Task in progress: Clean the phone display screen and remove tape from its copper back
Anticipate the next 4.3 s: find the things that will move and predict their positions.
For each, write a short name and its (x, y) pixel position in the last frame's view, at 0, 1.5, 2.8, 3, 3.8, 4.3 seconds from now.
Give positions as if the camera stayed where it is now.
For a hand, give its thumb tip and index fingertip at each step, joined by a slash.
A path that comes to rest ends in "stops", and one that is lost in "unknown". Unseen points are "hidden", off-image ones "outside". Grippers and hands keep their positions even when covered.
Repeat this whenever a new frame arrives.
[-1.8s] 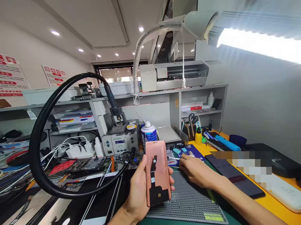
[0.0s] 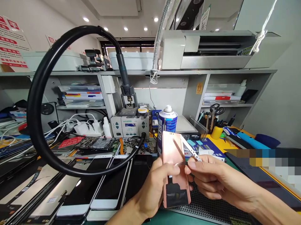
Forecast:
copper-backed phone display: (175, 169) (194, 176) (176, 165) (180, 169) (186, 176) (188, 176)
perforated metal tweezers: (200, 161) (224, 140) (214, 172) (213, 169) (216, 169) (233, 178)
left hand: (179, 166)/(188, 164) (194, 182)/(207, 186) (177, 164)/(181, 166) (181, 162)/(184, 159) (180, 169)/(189, 179) (179, 171)/(190, 181)
right hand: (188, 161)/(198, 177) (220, 128)/(205, 138) (204, 161)/(204, 178) (205, 153)/(205, 175) (205, 168)/(198, 170) (208, 181)/(207, 181)

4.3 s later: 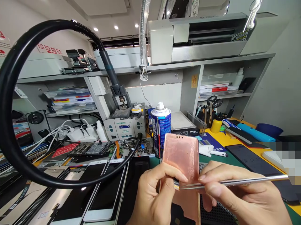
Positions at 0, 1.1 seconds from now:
perforated metal tweezers: (233, 182) (238, 193)
right hand: (205, 186)/(203, 187) (204, 192)/(204, 194)

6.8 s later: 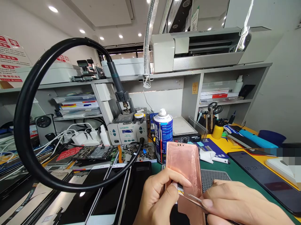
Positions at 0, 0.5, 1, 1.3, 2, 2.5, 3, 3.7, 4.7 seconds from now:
copper-backed phone display: (186, 186) (186, 186) (183, 186) (180, 185) (190, 183) (193, 173) (203, 181) (190, 184) (184, 189)
perforated metal tweezers: hidden hidden hidden (232, 172) (216, 166) (218, 159) (220, 156) (208, 165) (232, 157)
left hand: (178, 184)/(189, 191) (176, 187)/(188, 190) (178, 187)/(186, 183) (177, 173)/(181, 174) (194, 198)/(184, 162) (194, 189)/(191, 201) (215, 198)/(207, 212) (191, 195)/(186, 211) (182, 182)/(190, 216)

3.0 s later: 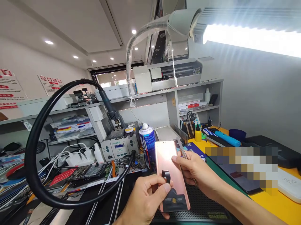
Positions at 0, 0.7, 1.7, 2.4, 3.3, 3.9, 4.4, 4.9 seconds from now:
copper-backed phone display: (171, 175) (164, 179) (159, 184) (174, 207) (174, 212) (173, 207) (171, 218) (178, 201)
perforated metal tweezers: (184, 155) (174, 162) (188, 154) (186, 146) (157, 138) (159, 137) (172, 137) (190, 137)
left hand: (174, 183)/(174, 198) (164, 188)/(162, 202) (156, 178)/(163, 203) outside outside (172, 224)/outside (170, 215)/outside (177, 199)/outside
right hand: (171, 156)/(184, 164) (160, 179)/(162, 176) (183, 142)/(186, 159) (172, 145)/(174, 149) (146, 144)/(147, 140) (149, 141)/(151, 138) (168, 130)/(167, 129) (195, 118)/(187, 139)

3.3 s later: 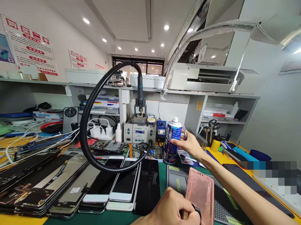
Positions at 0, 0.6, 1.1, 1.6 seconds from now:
copper-backed phone display: (200, 203) (198, 198) (200, 207) (205, 195)
perforated metal tweezers: (185, 134) (183, 135) (200, 138) (226, 142)
left hand: (194, 217)/outside (198, 212)/outside (202, 203)/(208, 222) (206, 193)/(216, 219)
right hand: (172, 137)/(172, 133) (173, 135)/(173, 133) (195, 130)/(193, 130) (239, 125)/(219, 143)

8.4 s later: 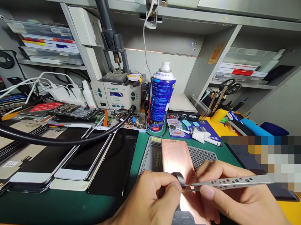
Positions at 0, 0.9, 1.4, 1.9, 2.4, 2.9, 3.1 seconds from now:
copper-backed phone display: (182, 181) (183, 184) (183, 186) (183, 186) (183, 187) stops
perforated metal tweezers: (228, 183) (230, 185) (239, 188) (242, 188) (246, 192) stops
left hand: (185, 187)/(188, 212) (180, 190)/(181, 210) (186, 196)/(186, 208) (185, 193)/(187, 207) (188, 195)/(186, 215) (184, 188)/(186, 203) (189, 184)/(191, 208)
right hand: (199, 185)/(202, 196) (196, 188)/(201, 200) (195, 186)/(201, 199) (196, 186)/(205, 198) (198, 190)/(209, 202) (198, 187)/(199, 192) (198, 187)/(200, 192)

